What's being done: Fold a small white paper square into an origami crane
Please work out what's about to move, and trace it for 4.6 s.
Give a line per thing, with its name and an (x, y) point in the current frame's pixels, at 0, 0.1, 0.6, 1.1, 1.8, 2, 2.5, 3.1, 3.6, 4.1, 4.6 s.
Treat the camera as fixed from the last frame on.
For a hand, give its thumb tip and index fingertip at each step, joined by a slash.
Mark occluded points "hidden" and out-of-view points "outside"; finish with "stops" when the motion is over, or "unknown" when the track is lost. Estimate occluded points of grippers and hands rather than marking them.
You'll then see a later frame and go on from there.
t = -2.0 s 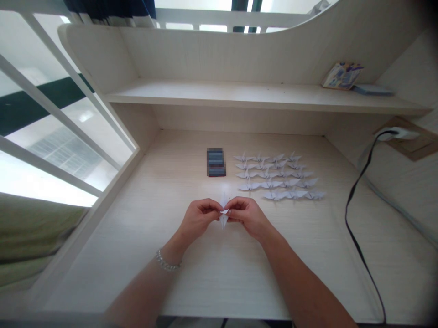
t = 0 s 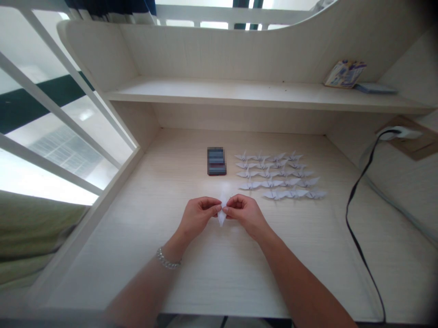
small white folded origami paper: (222, 214) (222, 214) (222, 211) (222, 206) (219, 200) (222, 197) (223, 205) (224, 215) (223, 211) stops
left hand: (222, 207)/(222, 204) (222, 208)/(222, 205) (222, 209)/(217, 203) (221, 205)/(216, 198) (218, 202)/(213, 196) (220, 203)/(217, 196) (224, 209)/(223, 207) (221, 212)/(223, 209) (221, 209)/(222, 205) (222, 210)/(221, 207) (222, 209)/(219, 204)
right hand: (224, 210)/(228, 206) (224, 210)/(229, 207) (221, 210)/(230, 208) (225, 206)/(230, 200) (224, 204)/(220, 200) (223, 203)/(221, 200) (225, 208)/(226, 205) (226, 208)/(226, 206) (226, 208)/(225, 206) (224, 211)/(226, 207) (222, 211)/(222, 205)

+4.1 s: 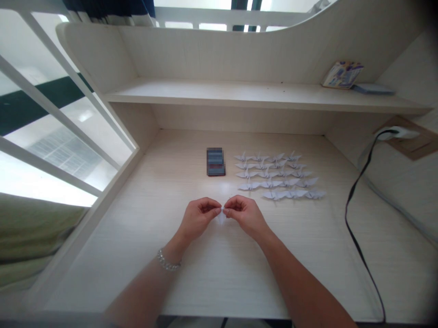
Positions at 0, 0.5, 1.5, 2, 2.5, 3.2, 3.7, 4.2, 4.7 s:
small white folded origami paper: (222, 213) (221, 213) (221, 206) (220, 207) (220, 205) stops
left hand: (221, 210)/(221, 208) (222, 210)/(218, 205) (221, 207)/(222, 206) (218, 208)/(219, 208) (217, 206)/(216, 202) (221, 209)/(218, 203) (218, 205)/(218, 200) (218, 204)/(214, 194) (221, 207)/(213, 196)

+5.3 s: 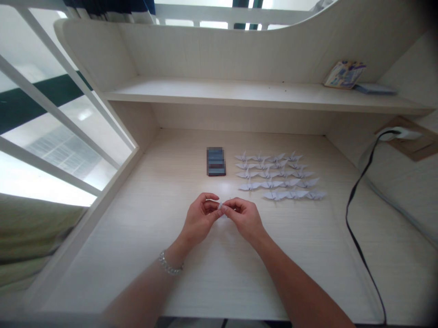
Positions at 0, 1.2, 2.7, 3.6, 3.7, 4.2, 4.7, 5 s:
left hand: (225, 210)/(218, 200) (223, 212)/(219, 201) (222, 207)/(223, 206) (220, 203)/(224, 204) (221, 204)/(224, 203) (222, 208)/(221, 205) (223, 209)/(222, 210) (223, 210)/(222, 212)

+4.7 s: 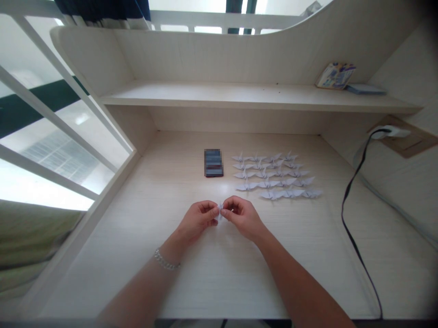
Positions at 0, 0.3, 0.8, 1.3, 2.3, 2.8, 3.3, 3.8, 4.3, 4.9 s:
small white folded origami paper: (220, 211) (219, 214) (221, 218) (221, 218) (218, 220) (218, 218) (216, 210) (218, 207) stops

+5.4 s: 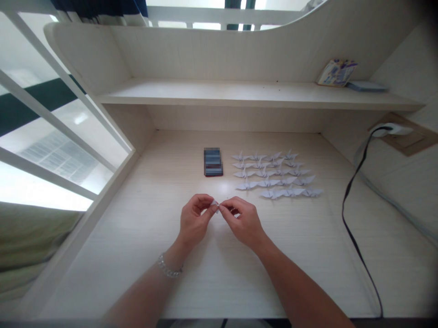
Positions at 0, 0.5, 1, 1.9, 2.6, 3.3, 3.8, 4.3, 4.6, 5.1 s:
left hand: (217, 208)/(212, 201) (219, 207)/(209, 200) (221, 209)/(213, 195) (220, 209)/(214, 197) (220, 212)/(215, 203) (220, 210)/(219, 210) (217, 205)/(217, 208) (217, 205)/(214, 202) (216, 207)/(218, 203) (219, 210)/(222, 207)

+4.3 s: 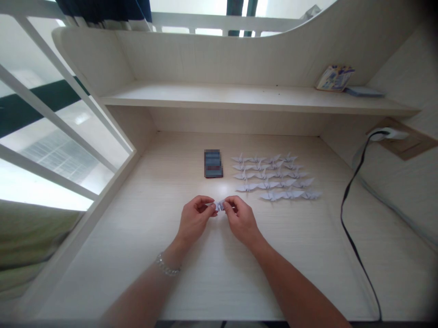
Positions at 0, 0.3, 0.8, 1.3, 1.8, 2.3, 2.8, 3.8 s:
small white folded origami paper: (220, 206) (220, 205) (222, 208) (220, 209) (221, 211) (220, 207) (222, 197) (222, 193)
left hand: (217, 206)/(214, 203) (216, 208)/(218, 204) (219, 211)/(222, 208) (219, 210)/(219, 215) (220, 211)/(218, 221) (221, 204)/(219, 214) (223, 195)/(222, 203) (216, 192)/(218, 200)
right hand: (226, 204)/(223, 205) (226, 205)/(224, 205) (225, 209)/(222, 212) (225, 210)/(224, 218) (224, 213)/(226, 221) (221, 207)/(223, 216) (222, 197)/(226, 203) (230, 192)/(230, 200)

